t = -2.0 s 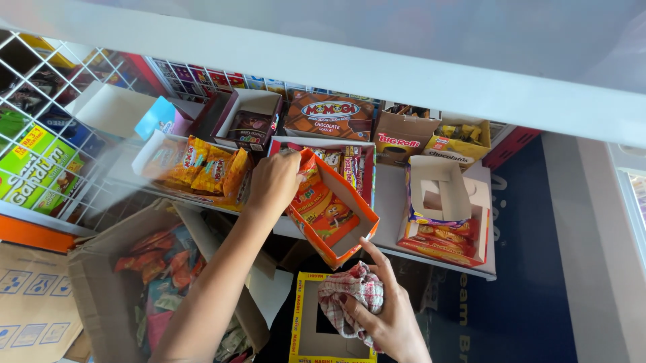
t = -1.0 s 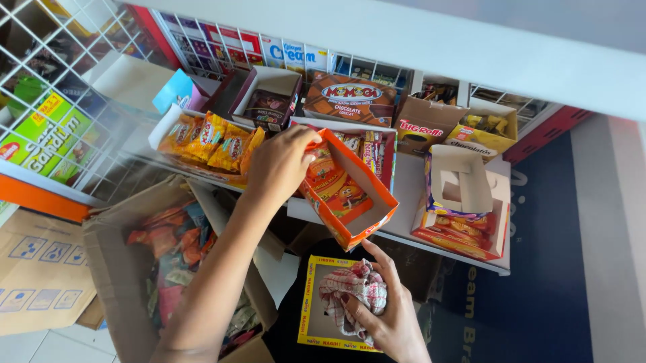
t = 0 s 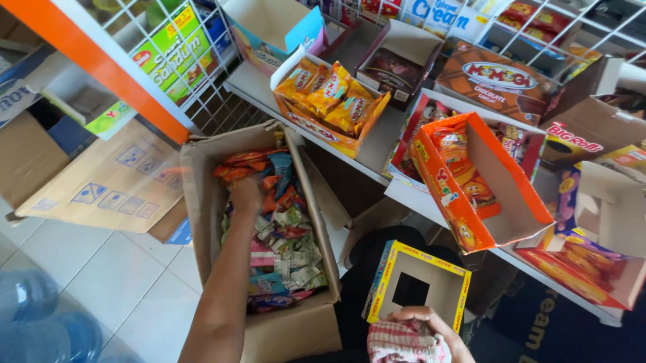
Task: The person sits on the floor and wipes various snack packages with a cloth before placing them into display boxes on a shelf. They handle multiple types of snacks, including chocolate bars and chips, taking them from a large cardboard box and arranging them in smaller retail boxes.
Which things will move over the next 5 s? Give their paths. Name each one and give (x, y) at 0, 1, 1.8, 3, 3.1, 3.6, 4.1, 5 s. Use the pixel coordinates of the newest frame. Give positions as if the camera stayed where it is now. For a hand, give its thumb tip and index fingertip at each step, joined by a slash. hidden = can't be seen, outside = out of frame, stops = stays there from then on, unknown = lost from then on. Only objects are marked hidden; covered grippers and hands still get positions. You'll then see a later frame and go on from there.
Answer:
red and white checkered cloth: (406, 343) (455, 350) outside outside outside (484, 311) (491, 277) (474, 276)
orange Yupi display box: (478, 182) (478, 182) (478, 182) (478, 182) (478, 182) (478, 182) (480, 180) (454, 177)
small orange candy packet: hidden (434, 298) (500, 356) (477, 357) (471, 349) (497, 188) (487, 163) (441, 139)
left hand: (259, 189)/(257, 183) (417, 313)/(406, 295) outside/(484, 331) (470, 312)/(480, 328) (453, 302)/(463, 319) (465, 180)/(443, 171) (468, 161)/(466, 146) (422, 123)/(420, 127)
right hand: (411, 347)/(403, 314) (432, 346)/(453, 334) outside/(552, 344) outside/(521, 354) outside/(517, 346) (469, 323)/(553, 272) (469, 290)/(529, 233) (458, 290)/(494, 229)

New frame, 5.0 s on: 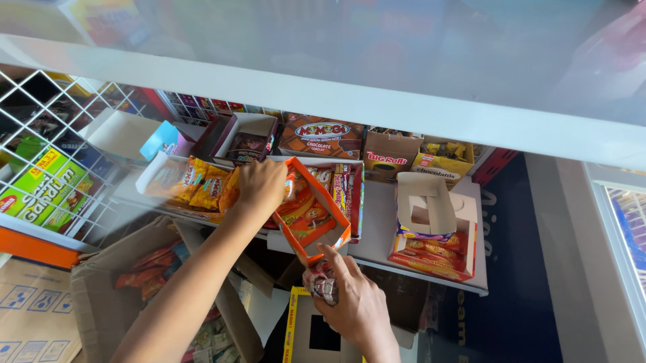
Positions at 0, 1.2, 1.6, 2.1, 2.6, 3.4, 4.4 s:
red and white checkered cloth: (322, 282) (321, 283) (320, 284) (319, 282) (299, 294) (313, 294) (312, 343)
left hand: (275, 177)/(275, 180) (292, 193)/(284, 175) (282, 189)/(282, 180) (282, 187)/(276, 187) (279, 183)/(274, 173) (246, 209)/(228, 197) (191, 290)/(188, 291)
right hand: (316, 299)/(322, 240) (315, 298)/(322, 247) (315, 301)/(321, 249) (314, 300)/(327, 254) (293, 308)/(313, 260) (308, 310)/(324, 249) (304, 356)/(313, 318)

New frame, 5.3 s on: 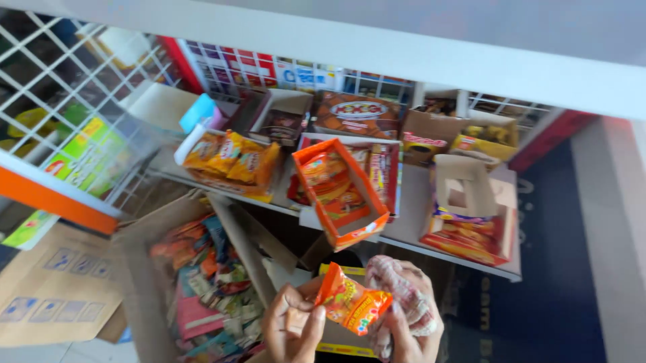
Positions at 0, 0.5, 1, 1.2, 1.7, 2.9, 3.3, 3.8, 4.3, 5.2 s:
red and white checkered cloth: (401, 299) (387, 317) (365, 323) (394, 307) (377, 334) (342, 334) (357, 341) (395, 342) (399, 336) (433, 334)
small orange candy packet: (352, 300) (352, 296) (344, 287) (345, 289) (337, 320) (313, 315) (342, 309) (348, 311) (354, 316) (344, 178)
left hand: (323, 310)/(311, 311) (335, 302)/(345, 270) (331, 302)/(337, 276) (328, 299)/(327, 270) (318, 330)/(326, 286) (316, 336)/(315, 303) (332, 330)/(331, 304) (335, 322)/(336, 300) (347, 334)/(346, 298) (341, 182)/(339, 174)
right hand: (385, 312)/(389, 275) (364, 326)/(390, 312) (361, 328)/(374, 316) (377, 317)/(392, 283) (354, 344)/(374, 313) (338, 342)/(348, 328) (350, 349)/(354, 340) (375, 349)/(390, 326) (373, 348)/(389, 321) (437, 336)/(436, 327)

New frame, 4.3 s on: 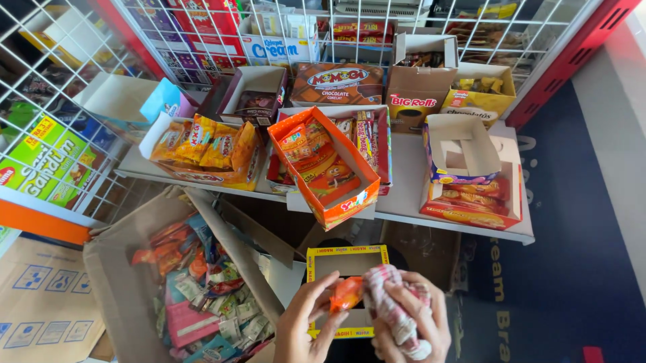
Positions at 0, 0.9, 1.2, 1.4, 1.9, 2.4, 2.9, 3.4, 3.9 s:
red and white checkered cloth: (396, 308) (434, 304) (451, 307) (452, 308) (445, 312) (411, 303) (398, 303) (329, 310) (362, 303)
small orange candy packet: (347, 293) (322, 150) (323, 146) (326, 147) (315, 148) stops
small orange candy packet: hidden hidden hidden hidden hidden hidden (189, 256) (315, 266) (324, 289)
left hand: (341, 313)/(336, 276) (319, 154)/(315, 145) (315, 140)/(310, 131) (316, 141)/(309, 130) (278, 177)/(267, 153) (196, 270)/(192, 253) (190, 267)/(184, 252) (308, 290)/(310, 263) (309, 292)/(321, 270)
right hand: (370, 324)/(383, 293) (438, 304)/(436, 296) (455, 305)/(452, 298) (456, 302)/(455, 294) (454, 307)/(450, 298) (414, 298)/(409, 287) (408, 299)/(405, 288) (327, 318)/(328, 294) (344, 310)/(348, 290)

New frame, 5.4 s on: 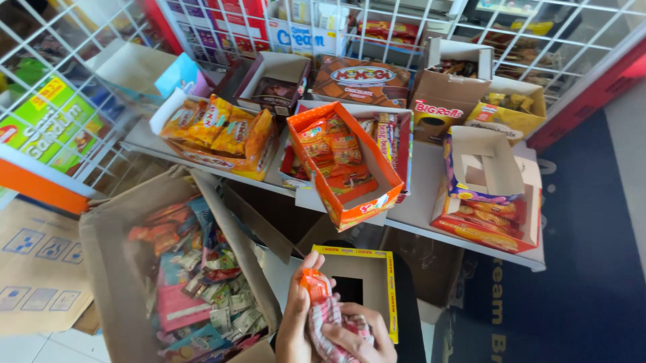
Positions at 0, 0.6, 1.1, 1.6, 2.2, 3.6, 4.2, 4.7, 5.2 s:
red and white checkered cloth: (336, 328) (374, 327) (381, 323) (388, 321) (373, 300) hidden hidden (355, 286) (289, 304)
small orange candy packet: (316, 286) (284, 294) (325, 304) (352, 314) (327, 155) (316, 154) stops
small orange candy packet: hidden hidden hidden hidden hidden hidden hidden (162, 237) (270, 271)
left hand: (301, 297)/(315, 264) (286, 305)/(278, 269) (305, 294)/(314, 272) (335, 325)/(351, 292) (312, 150)/(307, 132) (232, 211)/(218, 195) (161, 241)/(163, 235) (158, 243)/(153, 242) (262, 290)/(270, 261)
right hand: (336, 338)/(340, 328) (370, 328)/(356, 313) unknown

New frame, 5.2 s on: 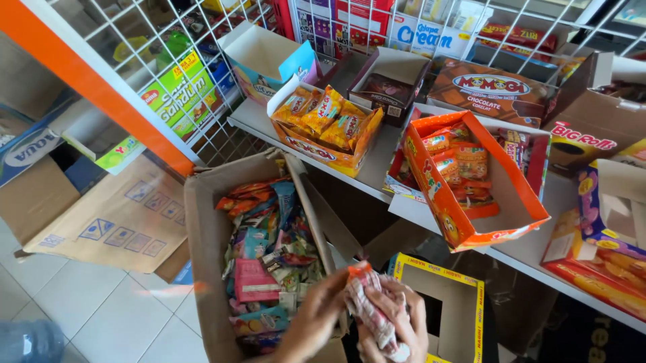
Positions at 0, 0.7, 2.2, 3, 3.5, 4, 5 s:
red and white checkered cloth: (376, 313) (495, 361) (426, 357) (463, 359) (464, 358) (450, 349) (425, 333)
small orange candy packet: (359, 273) (399, 307) (377, 286) (476, 183) (475, 185) stops
left hand: (350, 290)/(357, 262) (394, 320)/(392, 266) (357, 281)/(371, 258) (467, 182)/(464, 184) (463, 177)/(478, 149) (405, 207)/(395, 174) (257, 217)/(256, 203)
right hand: (373, 320)/(385, 289) (457, 355)/(471, 324) (413, 362)/(414, 332) (445, 361)/(450, 330) outside/(451, 329) unknown

